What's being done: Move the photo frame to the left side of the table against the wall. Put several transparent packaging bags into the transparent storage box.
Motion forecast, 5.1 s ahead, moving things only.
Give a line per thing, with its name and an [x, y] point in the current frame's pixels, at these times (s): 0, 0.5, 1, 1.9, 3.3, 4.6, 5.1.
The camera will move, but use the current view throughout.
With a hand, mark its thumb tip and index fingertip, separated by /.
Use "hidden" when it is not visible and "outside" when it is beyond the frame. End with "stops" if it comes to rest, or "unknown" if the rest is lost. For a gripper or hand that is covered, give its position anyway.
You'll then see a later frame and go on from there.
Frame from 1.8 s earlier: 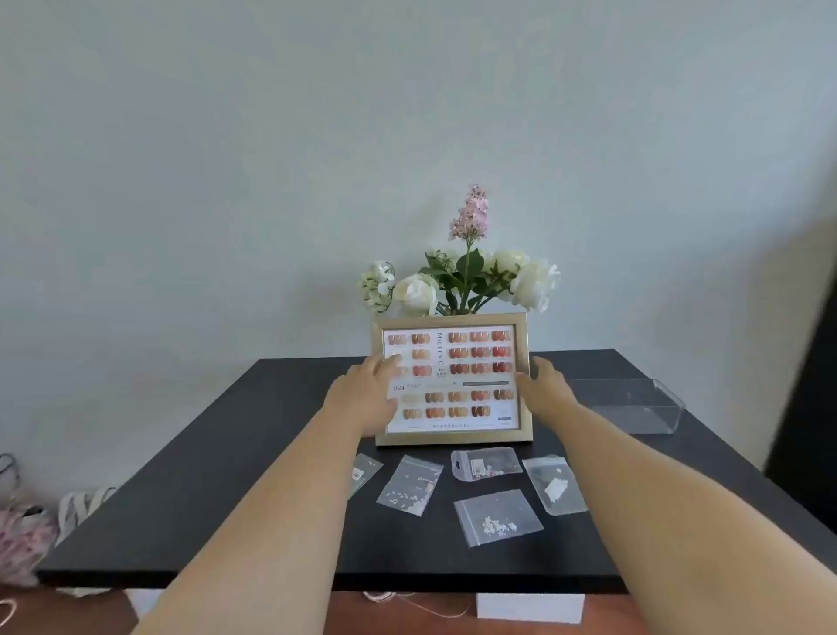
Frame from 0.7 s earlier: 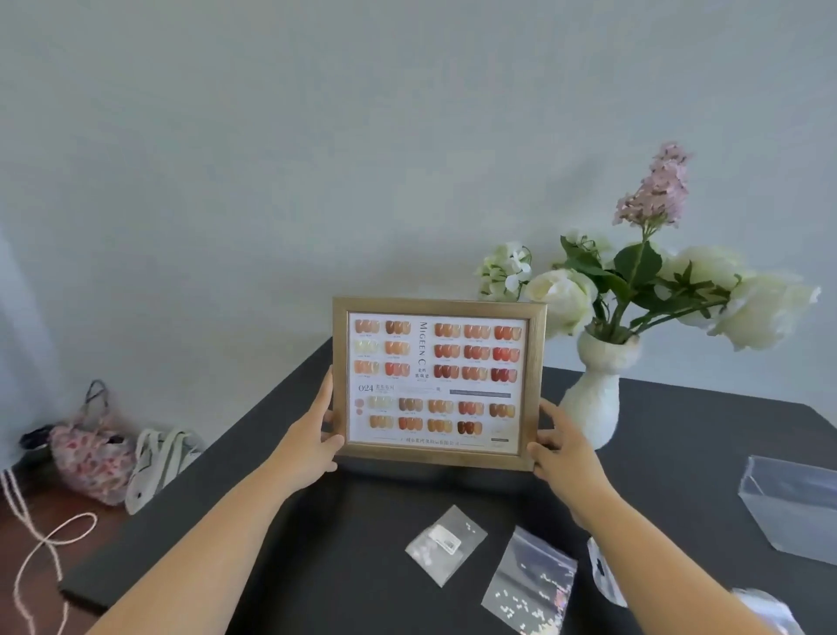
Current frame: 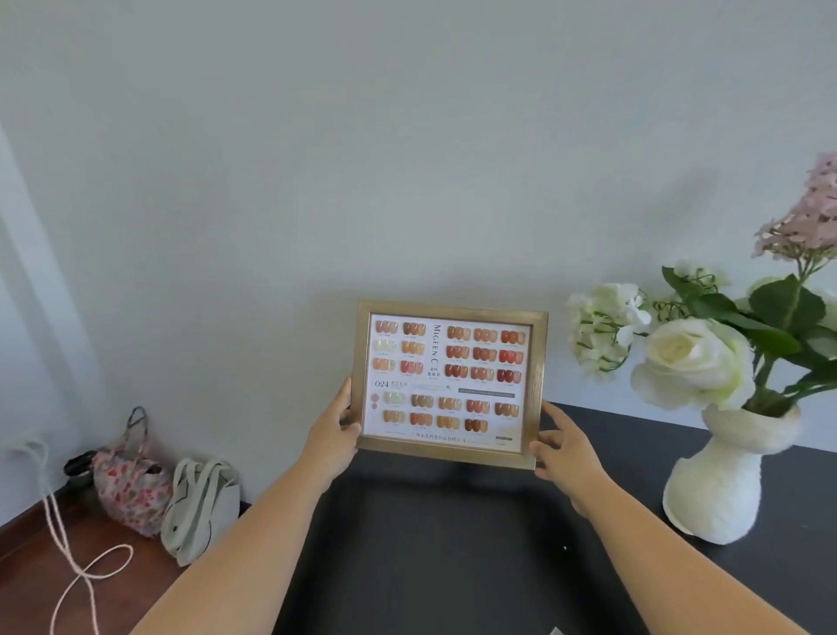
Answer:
gold photo frame with nail color chart: [449, 384] [458, 365] [464, 359] [465, 364] stops
small clear bag with white label: hidden hidden hidden hidden outside [640, 615] outside
left hand: [370, 417]/[356, 369] [386, 398]/[374, 356] [391, 389]/[380, 350] [394, 423]/[365, 378] outside [633, 621]/[642, 621] outside
right hand: [532, 446]/[540, 403] [533, 419]/[539, 384] [535, 415]/[538, 380] [538, 433]/[553, 402] [606, 568]/[607, 566] outside outside

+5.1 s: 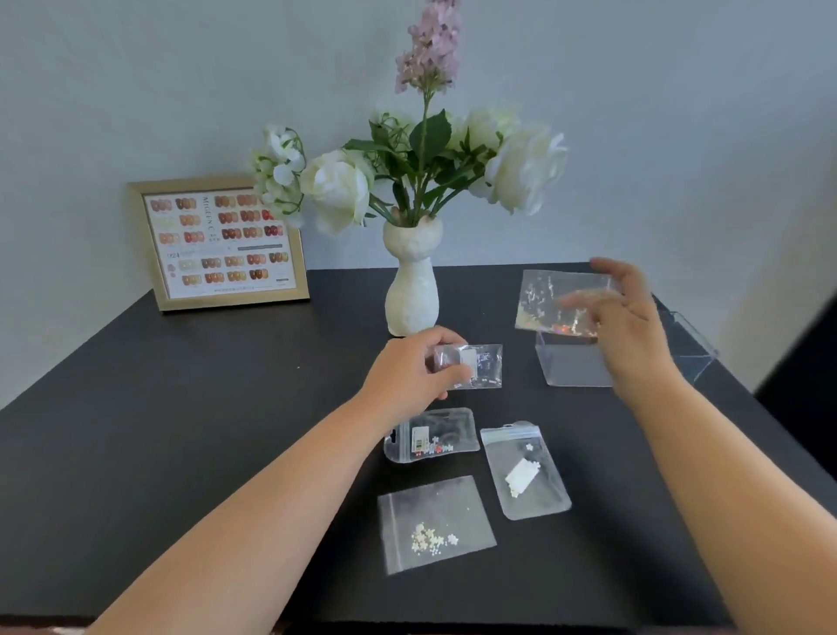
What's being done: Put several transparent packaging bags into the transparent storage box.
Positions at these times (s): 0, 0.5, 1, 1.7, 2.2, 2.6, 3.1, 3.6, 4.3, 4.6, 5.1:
small clear bag with white label: [468, 367] [597, 336] [607, 347] [581, 368] [581, 368] [581, 368] [581, 368] hidden hidden hidden hidden
clear zip bag of colorful bits: [562, 304] [640, 336] [642, 364] [651, 368] [651, 368] [651, 368] [651, 368] hidden hidden hidden hidden
clear pouch of colored beads: [433, 435] [433, 435] [433, 435] [433, 435] [427, 431] [478, 384] [595, 327] [598, 334] [584, 364] stops
clear pouch with white label and pieces: [524, 470] [524, 470] [524, 470] [524, 470] [525, 463] [599, 360] [647, 339] [647, 354] [618, 361] stops
clear zip bag of white flower charms: [435, 524] [435, 524] [435, 524] [435, 524] [435, 524] [435, 524] [435, 524] [435, 524] [435, 524] [429, 512] [485, 430]
left hand: [471, 368]/[469, 345] [592, 327]/[609, 330] [588, 325]/[615, 325] [496, 394]/[501, 377] [446, 461]/[426, 416] [479, 397]/[490, 370] [575, 318]/[590, 304] [580, 316]/[600, 306] [490, 483]/[476, 457] [452, 531]/[457, 473] [494, 407]/[527, 405]
right hand: [592, 310]/[582, 266] [671, 319]/[648, 307] [692, 331]/[649, 325] [576, 399]/[558, 394] [521, 485]/[504, 401] [608, 376]/[612, 303] [666, 316]/[630, 300] [674, 324]/[636, 320] [652, 342]/[631, 342] [653, 342]/[632, 342] [659, 345]/[642, 343]

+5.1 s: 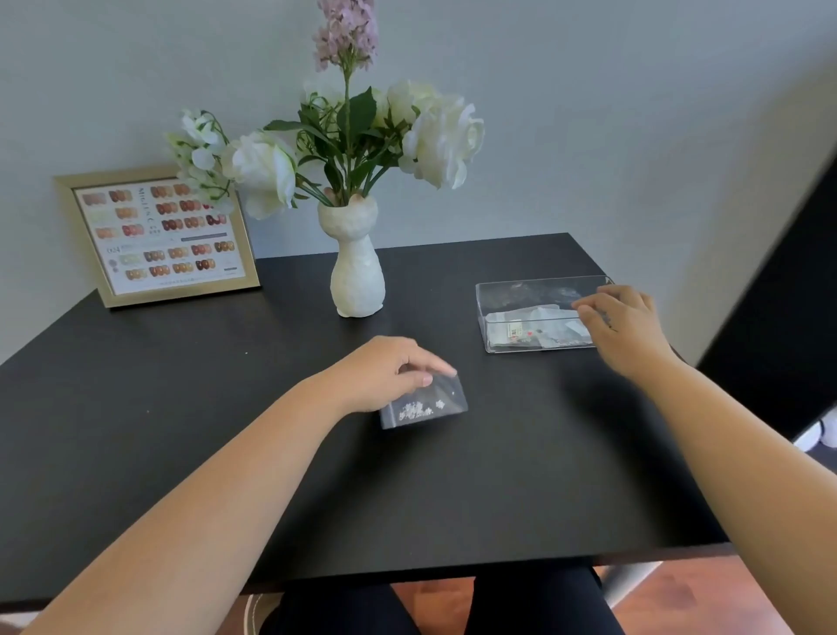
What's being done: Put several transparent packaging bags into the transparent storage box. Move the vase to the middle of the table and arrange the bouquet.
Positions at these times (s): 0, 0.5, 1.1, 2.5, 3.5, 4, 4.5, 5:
clear zip bag of white flower charms: [424, 398] [524, 276] [541, 311] [532, 323] stops
white rose: [442, 141] [442, 141] [442, 141] [442, 141] [478, 143] [467, 168] [405, 198] [380, 206]
white hydrangea sprig: [318, 105] [318, 105] [318, 105] [318, 105] [314, 108] [352, 99] [391, 93] [400, 89]
white hydrangea sprig: [199, 157] [199, 157] [199, 157] [199, 157] [195, 156] [223, 131] [253, 105] [255, 101]
pink lilac stem: [345, 33] [345, 33] [345, 33] [345, 33] [341, 48] [367, 27] [379, 20] [372, 18]
left hand: [429, 375]/[458, 371] [532, 265]/[532, 257] [537, 303]/[545, 288] [361, 339]/[345, 312] [338, 315]/[331, 285] [342, 309]/[328, 274] [338, 309]/[329, 284] [333, 307]/[329, 279]
right hand: [586, 307]/[574, 307] [591, 335]/[590, 307] [594, 336]/[591, 303] [488, 353]/[476, 362] [383, 277]/[378, 267] [381, 286]/[379, 275] [382, 296]/[378, 273] [378, 298]/[370, 269]

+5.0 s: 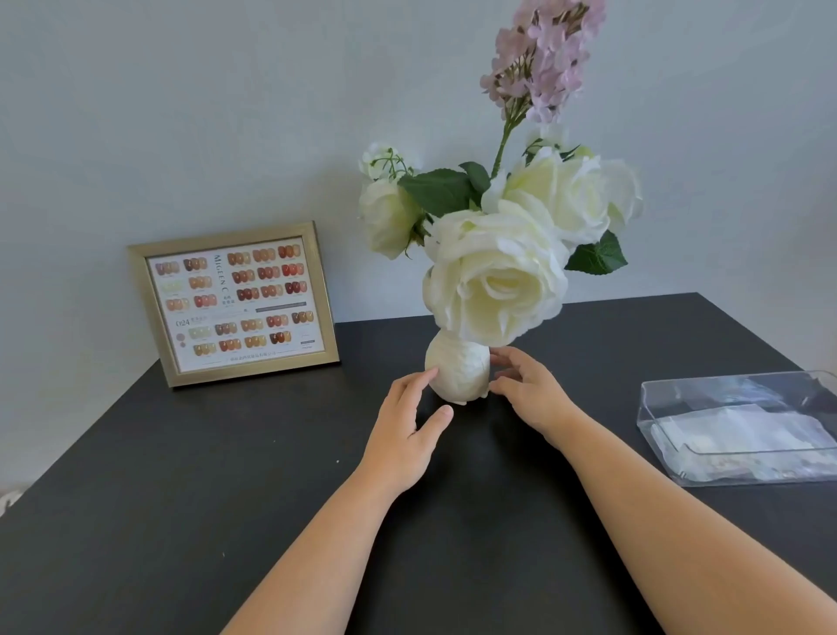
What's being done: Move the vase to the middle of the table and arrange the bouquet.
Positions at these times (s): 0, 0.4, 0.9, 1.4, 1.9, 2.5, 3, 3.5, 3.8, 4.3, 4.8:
white cat-shaped vase: [459, 356] [457, 348] [458, 353] [458, 352] [460, 353] [438, 359] stops
white rose: [496, 275] [377, 268] [324, 256] [314, 256] [306, 251] [315, 212] [325, 158] [348, 126] [340, 89] [387, 142] [357, 173]
white rose: [615, 192] [603, 227] [573, 256] [549, 264] [532, 267] [511, 263] [507, 210] [502, 187] [552, 93] [515, 131] [538, 153]
white hydrangea sprig: [549, 141] [586, 154] [610, 179] [615, 200] [612, 210] [572, 186] stops
white hydrangea sprig: [382, 164] [399, 162] [461, 158] [482, 158] [500, 158] hidden hidden hidden hidden hidden hidden
pink lilac stem: [541, 58] [528, 58] [494, 67] [483, 62] [477, 56] outside stops
left hand: [447, 405]/[438, 366] [447, 407]/[428, 361] [443, 411]/[427, 361] [443, 412]/[429, 363] [439, 411]/[434, 363] [372, 262]/[343, 214] [333, 177]/[333, 171] [360, 136]/[341, 138] [364, 113]/[331, 104] [421, 176]/[393, 144] [384, 192]/[354, 175]
right hand: [494, 387]/[481, 349] [503, 388]/[482, 349] [497, 397]/[488, 361] [501, 395]/[490, 363] [517, 392]/[500, 365] [467, 314]/[520, 223] [507, 234]/[507, 150] [502, 199]/[505, 148] [537, 100]/[565, 31] [495, 126]/[510, 82] [523, 169]/[518, 134]

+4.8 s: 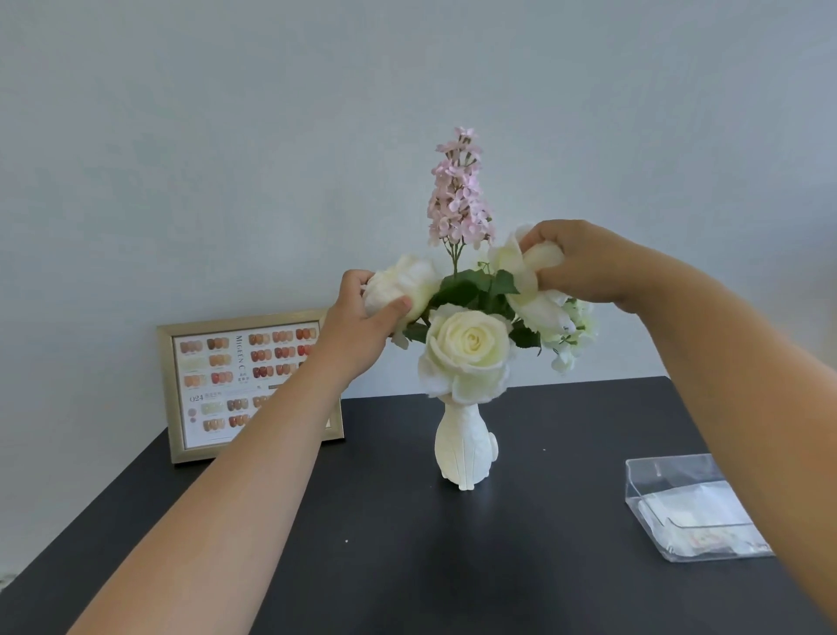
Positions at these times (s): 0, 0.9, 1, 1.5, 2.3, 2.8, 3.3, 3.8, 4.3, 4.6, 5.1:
white rose: [531, 278] [466, 370] stops
white hydrangea sprig: [568, 330] [568, 330] [568, 330] [557, 266] [492, 282] [496, 286] [497, 294] [489, 312] [506, 315] stops
white hydrangea sprig: hidden [503, 264] [503, 264] [503, 264] [503, 264] [503, 264] [503, 264] [503, 264] [503, 264] [560, 283] [589, 233]
left hand: [407, 295]/[381, 280] [481, 375]/[452, 317] [499, 387]/[457, 320] [462, 351]/[455, 314] [471, 347]/[466, 307] [467, 348]/[456, 291] [419, 335]/[406, 297] [408, 329]/[404, 292] [408, 296]/[425, 271] [409, 305]/[426, 283] [414, 308]/[428, 287]
right hand: [518, 284]/[514, 259] [574, 255]/[571, 235] [566, 302]/[560, 268] [563, 259]/[555, 259] [502, 304]/[515, 297] [496, 296]/[523, 293] [501, 295]/[487, 303] [491, 322]/[482, 332] [551, 331]/[541, 351] [538, 310]/[520, 318] [563, 263]/[571, 263]

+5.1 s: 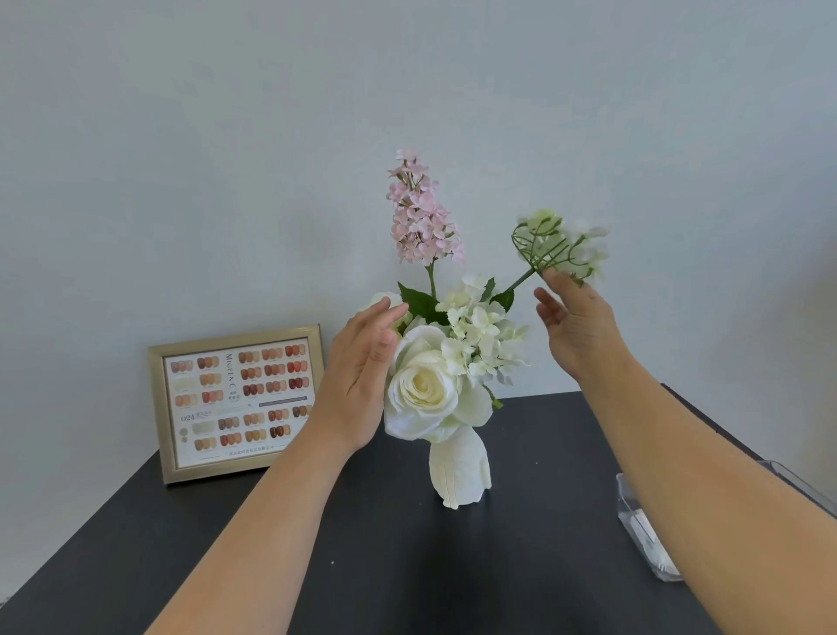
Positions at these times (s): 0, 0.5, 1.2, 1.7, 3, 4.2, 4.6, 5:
white hydrangea sprig: [560, 246] [499, 274] [520, 312] [509, 333] stops
pink lilac stem: [421, 212] [421, 212] [421, 212] [421, 212] [421, 212] [420, 214] [422, 226] [414, 241]
left hand: [384, 327]/[403, 304] [392, 326]/[410, 305] [394, 327]/[414, 307] [406, 334]/[426, 312] [384, 311]/[381, 288] [389, 325]/[388, 300] stops
right hand: [542, 275]/[550, 274] [492, 306]/[537, 315] [498, 278]/[488, 263] [482, 293]/[471, 291] [462, 291]/[473, 308] [421, 258]/[420, 225] [420, 260]/[427, 257] [409, 278]/[421, 272]

